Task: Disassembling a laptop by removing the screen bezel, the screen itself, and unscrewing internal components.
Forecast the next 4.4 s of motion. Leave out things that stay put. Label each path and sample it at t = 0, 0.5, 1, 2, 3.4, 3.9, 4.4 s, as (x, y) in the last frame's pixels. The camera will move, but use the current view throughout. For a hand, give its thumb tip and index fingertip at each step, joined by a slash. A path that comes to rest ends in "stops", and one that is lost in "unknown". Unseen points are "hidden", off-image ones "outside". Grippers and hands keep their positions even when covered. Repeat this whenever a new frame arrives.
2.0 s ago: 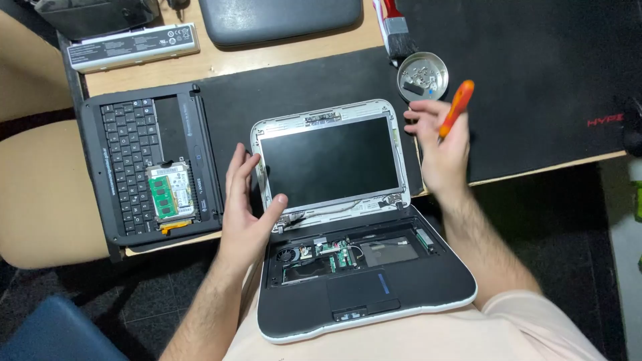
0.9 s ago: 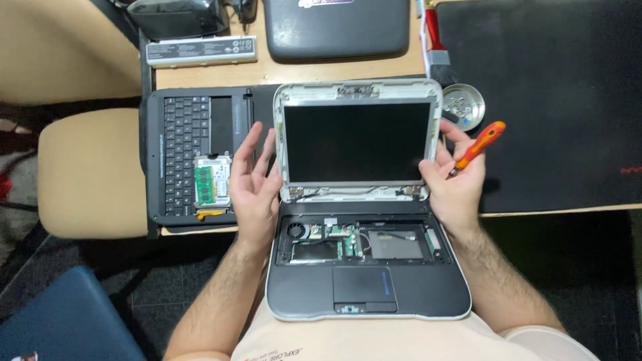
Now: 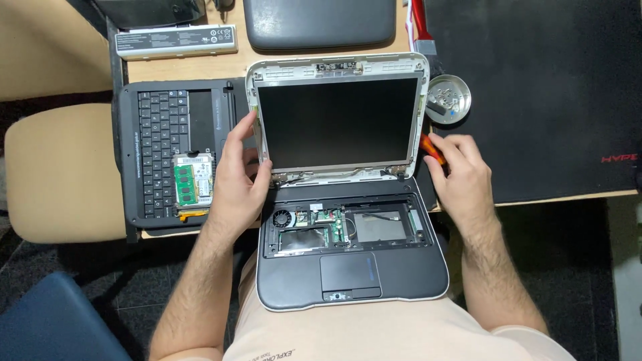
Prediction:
open white and dark gray laptop: (343, 191) (343, 192) (342, 191) (341, 175) stops
LCD screen panel: (338, 122) (337, 125) (337, 133) (342, 218) (346, 223) stops
orange screwdriver: (432, 149) hidden hidden (438, 145) (426, 169) (404, 166) (403, 170)
left hand: (266, 166)/(251, 111) (266, 171)/(254, 105) (266, 173)/(258, 126) (264, 199)/(273, 201) (347, 179)/(351, 172) stops
right hand: (426, 158)/(429, 134) (401, 169)/(388, 88) (397, 154)/(391, 80) (405, 244)/(408, 246) (399, 190)/(420, 165) (383, 186)/(399, 162) (382, 188)/(396, 164)

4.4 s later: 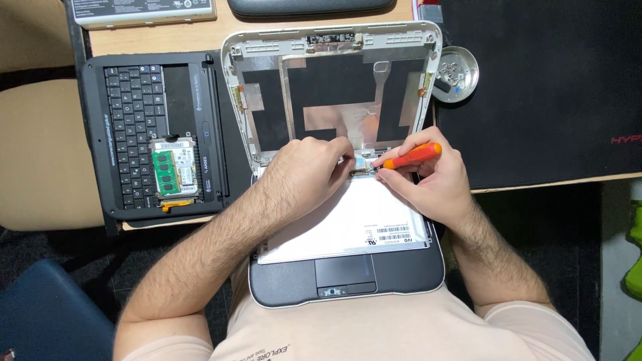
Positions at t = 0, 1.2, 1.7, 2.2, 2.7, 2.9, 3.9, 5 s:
orange screwdriver: (407, 158) (396, 164) (395, 164) (398, 167) (401, 166) (404, 166) (469, 137) (451, 144)
left hand: (346, 164)/(348, 157) (345, 163)/(349, 156) (345, 164)/(349, 156) (346, 162)/(350, 155) (348, 163)/(351, 155) (348, 163)/(349, 155) (317, 157)/(320, 144) (253, 204)/(259, 194)
right hand: (382, 175)/(398, 150) (376, 173)/(389, 158) (376, 172)/(391, 158) (377, 175)/(393, 159) (379, 174)/(396, 158) (382, 171)/(399, 156) (457, 142)/(492, 95) (419, 192)/(416, 187)

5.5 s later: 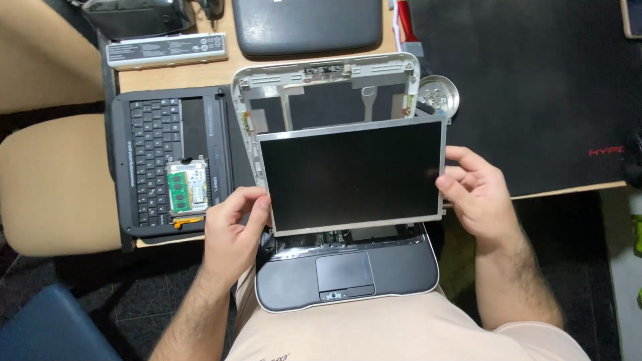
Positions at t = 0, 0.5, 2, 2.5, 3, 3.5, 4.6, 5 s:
open white and dark gray laptop: (341, 241) (339, 191) (337, 189) (332, 179) (325, 156) (323, 147) (322, 150) (319, 151)
LCD screen panel: (353, 175) (555, 97) (573, 61) stops
orange screwdriver: (436, 161) (436, 161) (436, 161) (436, 161) (436, 161) (436, 161) (430, 153) (417, 145)
left hand: (265, 199)/(275, 195) (251, 175)/(241, 148) (253, 186)/(247, 153) (262, 207)/(246, 164) (281, 176)/(250, 138) (331, 191)/(282, 125) (286, 200)/(258, 165) (289, 201)/(267, 167)
right hand: (442, 179)/(438, 152) (589, 162)/(597, 132) (549, 107)/(574, 82) (406, 226)/(414, 182) (357, 192)/(371, 153) (334, 183)/(350, 125) (429, 159)/(433, 147) (409, 147)/(446, 129)

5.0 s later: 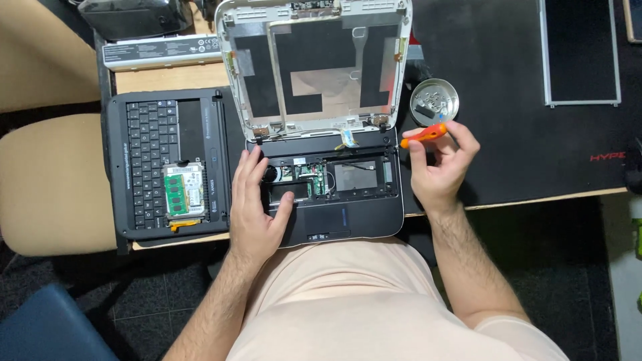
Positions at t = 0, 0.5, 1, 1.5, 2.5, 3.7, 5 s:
orange screwdriver: (421, 136) (436, 141) (439, 136) (437, 133) (429, 148) (351, 178) (412, 186)
left hand: (290, 193)/(268, 158) (260, 251)/(258, 250) (229, 340)/(235, 344) (231, 346)/(225, 341) (240, 316)/(229, 325) (244, 268)/(255, 254) (301, 197)/(281, 162)
right hand: (412, 139)/(451, 120) (428, 144)/(463, 134) (433, 138)/(468, 125) (432, 137)/(464, 120) (424, 148)/(461, 131) (352, 186)/(361, 163) (400, 189)/(430, 186)

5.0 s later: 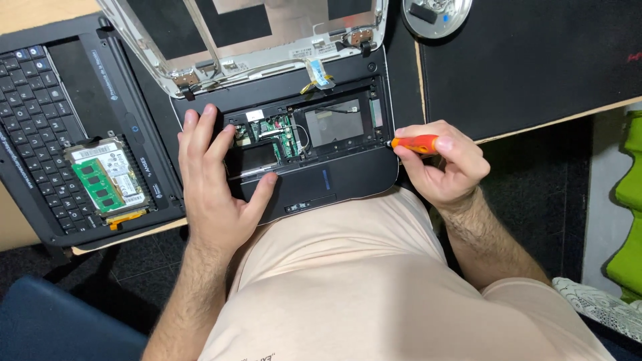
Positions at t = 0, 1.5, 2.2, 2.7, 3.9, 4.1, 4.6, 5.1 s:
orange screwdriver: (415, 144) (412, 152) (412, 146) (415, 144) (472, 108) (521, 22) outside (533, 22)
right hand: (398, 145)/(441, 145) (405, 162)/(422, 141) (428, 142)/(409, 120) (401, 155)/(413, 125) (492, 115)/(491, 81) (493, 18)/(521, 1) outside (506, 17)/(512, 9)

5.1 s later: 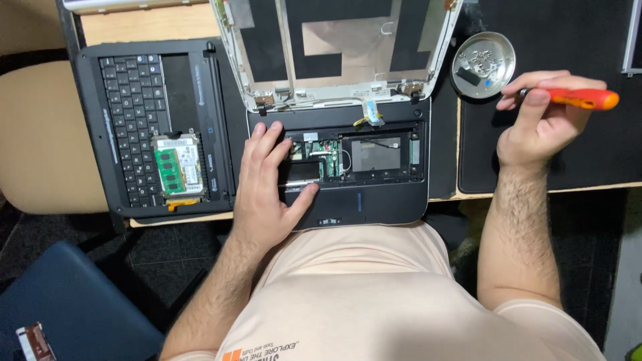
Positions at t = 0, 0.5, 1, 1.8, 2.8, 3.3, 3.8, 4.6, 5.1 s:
orange screwdriver: (567, 96) (568, 91) (546, 106) (378, 160) stops
right hand: (542, 89)/(549, 83) (538, 82)/(538, 79) (518, 94)/(525, 92) (350, 163)/(364, 159) stops

